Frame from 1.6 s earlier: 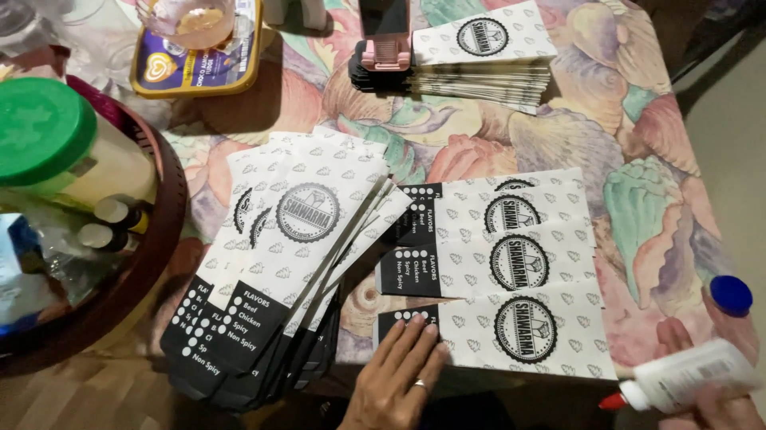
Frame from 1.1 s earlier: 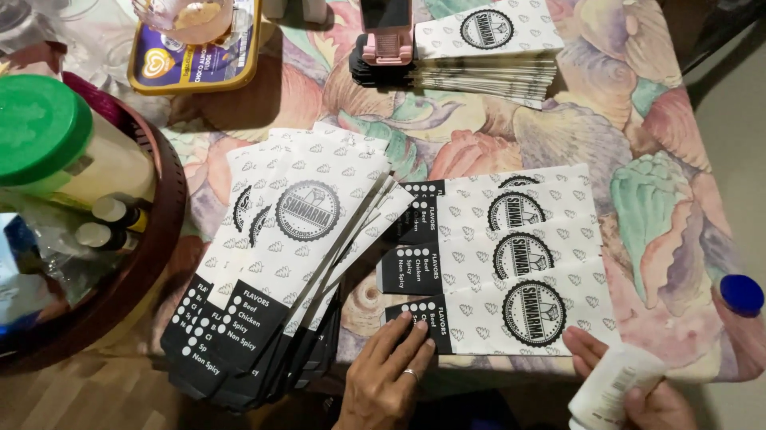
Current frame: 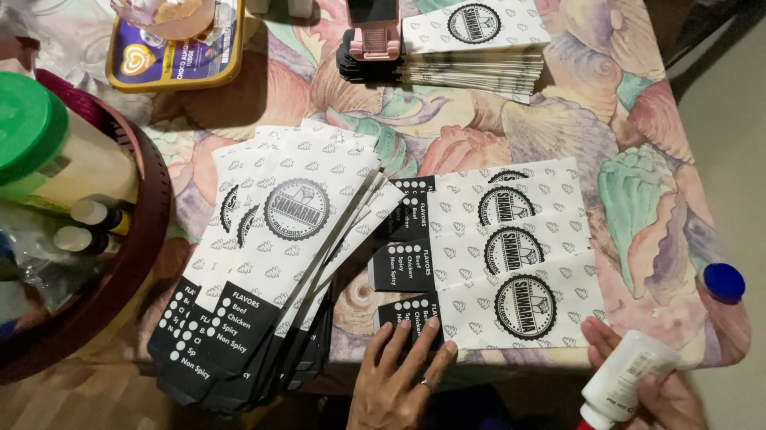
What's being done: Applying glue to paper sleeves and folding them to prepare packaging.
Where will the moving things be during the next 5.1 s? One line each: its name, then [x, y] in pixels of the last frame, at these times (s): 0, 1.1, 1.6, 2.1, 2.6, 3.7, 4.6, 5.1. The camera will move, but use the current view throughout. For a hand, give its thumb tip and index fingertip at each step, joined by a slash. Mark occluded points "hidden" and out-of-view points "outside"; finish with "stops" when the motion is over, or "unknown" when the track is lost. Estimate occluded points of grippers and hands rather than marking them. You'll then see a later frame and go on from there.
white glue bottle with red nozzle: [625, 380] [689, 388] [696, 384] [689, 385] [716, 366] [670, 336] [530, 342] [505, 368]
black and white shawarma paper sleeve: [493, 312] [500, 329] [259, 238] [253, 235] stops
black and white shawarma paper sleeve: [483, 257] [483, 257] [483, 257] [491, 257] [491, 286] [501, 284] [491, 287] [491, 288]
left hand: [447, 373]/[451, 342] [458, 368]/[454, 356] [236, 296]/[210, 272] [382, 312]/[413, 270] [429, 311]/[439, 302] [431, 286]/[421, 289] [423, 317]/[434, 295] [427, 334]/[435, 318]
right hand: [648, 374]/[608, 327] [717, 379]/[676, 337] [726, 381]/[681, 333] [723, 380]/[664, 338] [728, 359]/[744, 353] [661, 335]/[708, 305] [538, 368]/[528, 321] [517, 372]/[499, 318]

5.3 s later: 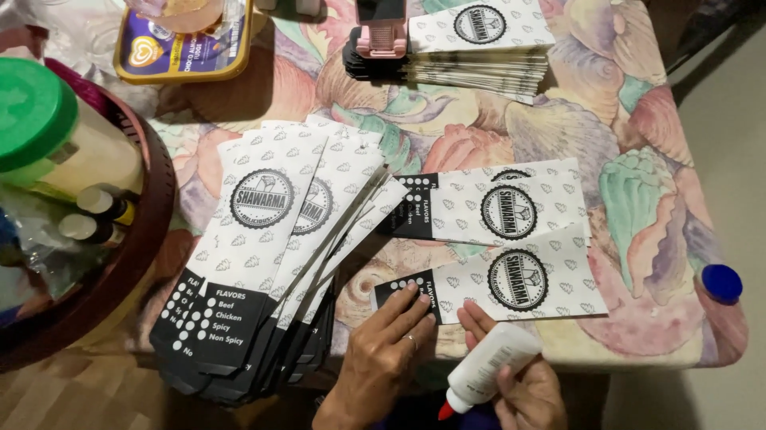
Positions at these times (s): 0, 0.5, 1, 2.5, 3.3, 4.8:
white glue bottle with red nozzle: [491, 367] [612, 358] [645, 358] [697, 358] [676, 320] [676, 320]
black and white shawarma paper sleeve: [490, 285] [488, 283] [489, 288] [269, 242] stops
black and white shawarma paper sleeve: [481, 213] [481, 213] [481, 213] [483, 288] stops
left hand: [431, 329]/[434, 315] [407, 356]/[411, 324] [456, 359]/[446, 326] [474, 372]/[449, 297] [414, 327]/[417, 322] [421, 333]/[433, 320]
right hand: [499, 365]/[481, 318] [632, 355]/[612, 311] [670, 357]/[653, 320] [729, 353]/[713, 295] [574, 343]/[561, 317] [536, 332]/[538, 314]

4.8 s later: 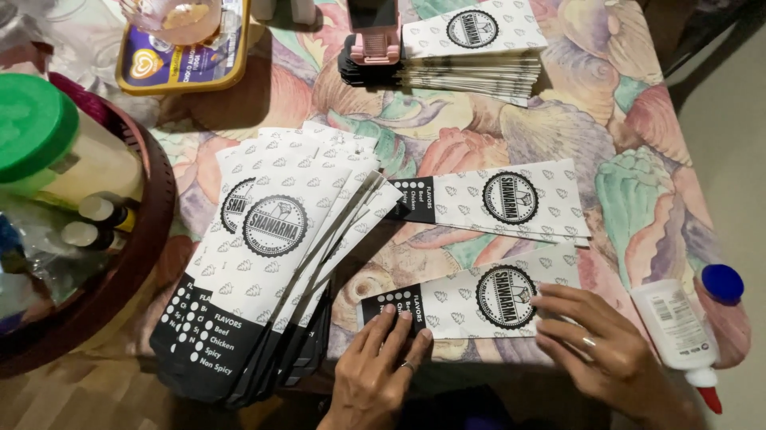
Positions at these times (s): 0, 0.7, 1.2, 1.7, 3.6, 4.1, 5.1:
white glue bottle with red nozzle: [677, 331] [677, 331] [677, 331] [677, 331] [722, 369] [679, 347] [484, 334]
black and white shawarma paper sleeve: [476, 302] [476, 306] [475, 308] [477, 301] [485, 299] [488, 297] [483, 285]
left hand: [417, 346]/[429, 332] [420, 348]/[430, 338] [426, 347]/[423, 336] [457, 294]/[440, 275] [410, 348]/[419, 314] [392, 310]/[407, 298] [407, 285]/[395, 293]
right hand: [534, 344]/[535, 326] [556, 342]/[559, 336] [507, 342]/[506, 280] [513, 338]/[506, 266] [734, 380]/[754, 377] [678, 351]/[718, 335] [487, 344]/[508, 323]

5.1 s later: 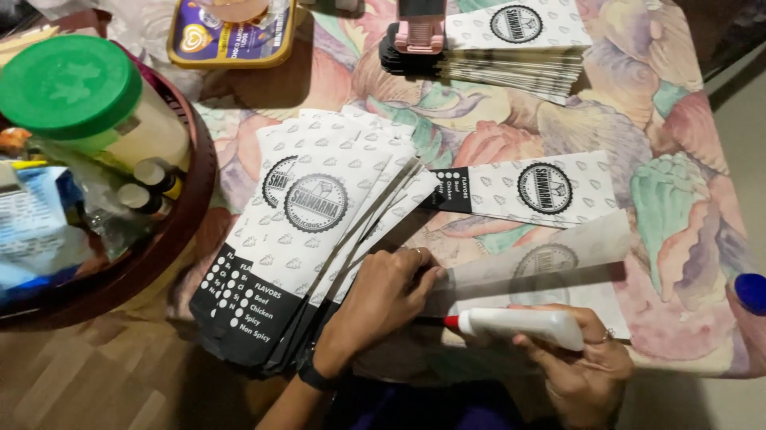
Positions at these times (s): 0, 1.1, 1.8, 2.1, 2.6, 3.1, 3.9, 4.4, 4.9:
white glue bottle with red nozzle: [518, 325] [594, 389] [682, 316] [694, 324] [694, 324] [694, 324] [761, 344] [760, 360] [762, 370]
black and white shawarma paper sleeve: [517, 277] [502, 301] [502, 312] [495, 316] [298, 227] stops
black and white shawarma paper sleeve: [516, 189] [516, 189] [516, 189] [517, 192] [526, 273] [533, 273] [517, 238] [520, 269] [524, 288]
left hand: [442, 272]/[428, 279] [435, 350]/[444, 322] [436, 354]/[453, 333] [402, 350]/[408, 320] [285, 276]/[272, 264] [494, 328]/[505, 290] [462, 286]/[478, 268] [491, 315]/[483, 281] [455, 314]/[485, 300]
right hand: [517, 336]/[539, 317] [613, 394]/[617, 349] [665, 300]/[685, 255] [575, 242]/[568, 204] [583, 341]/[582, 308] [716, 345]/[750, 315] [740, 369]/[754, 320] outside outside

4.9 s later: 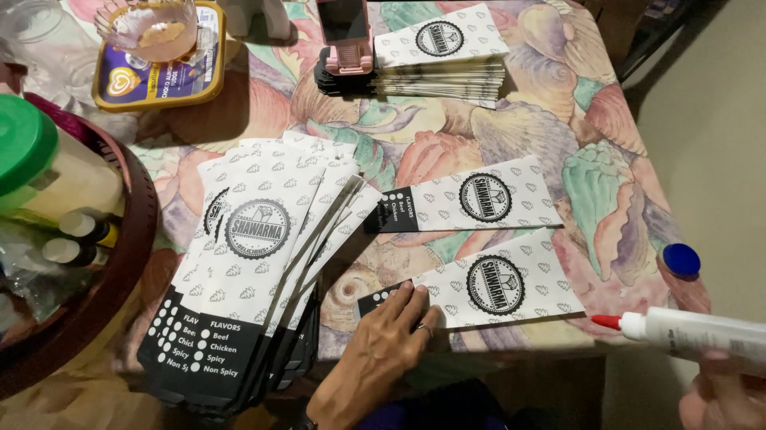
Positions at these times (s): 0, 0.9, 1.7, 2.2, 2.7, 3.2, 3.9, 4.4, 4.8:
white glue bottle with red nozzle: [697, 334] [701, 334] [668, 324] [544, 330] [433, 336] [488, 381] [626, 290] [629, 302] [627, 298]
black and white shawarma paper sleeve: [472, 290] [471, 292] [473, 292] [474, 285] [473, 282] [469, 299] [456, 317] [249, 254] [258, 253]
black and white shawarma paper sleeve: [461, 201] [461, 201] [461, 201] [461, 201] [461, 201] [461, 201] [461, 201] [457, 243] [460, 264]
left hand: [410, 325]/[435, 307] [428, 321]/[411, 325] [416, 308]/[409, 299] [423, 288]/[407, 292] [421, 285]/[405, 297] [430, 362]/[433, 327] [357, 351]/[360, 329] [263, 302]/[244, 286] [413, 301]/[427, 279]
right hand: [720, 344]/[711, 370] [733, 347]/[743, 339] [671, 314]/[699, 330] [544, 335]/[577, 331] [431, 354]/[451, 324] [508, 377]/[489, 319] [619, 280]/[645, 249] [478, 310]/[468, 261] [640, 305]/[665, 262]

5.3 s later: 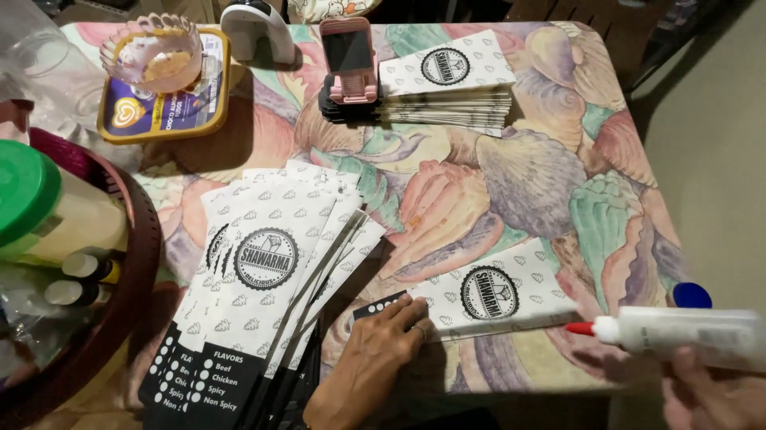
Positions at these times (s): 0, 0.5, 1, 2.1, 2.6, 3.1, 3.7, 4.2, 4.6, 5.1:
white glue bottle with red nozzle: [682, 334] [623, 332] [602, 336] [551, 365] hidden hidden hidden [606, 350] hidden hidden
black and white shawarma paper sleeve: [467, 300] [472, 302] [477, 304] [457, 306] [455, 349] [248, 297] [267, 310] [295, 301] [299, 300] [313, 288]
fanned stack of shawarma paper sleeves: [266, 300] [266, 300] [266, 300] [266, 300] [266, 300] [266, 300] [275, 312] [287, 311] [294, 314] [308, 307]
left hand: [401, 334]/[429, 322] [394, 333]/[409, 292] [418, 304]/[409, 299] [439, 374]/[437, 326] [427, 384]/[432, 370] [219, 347]/[200, 321] [261, 302]/[242, 306] [285, 296]/[228, 329] [284, 304]/[284, 282] [307, 306]/[302, 284]
right hand: [692, 344]/[680, 327] [620, 338]/[667, 314] [599, 337]/[647, 319] [576, 357]/[558, 331] unknown

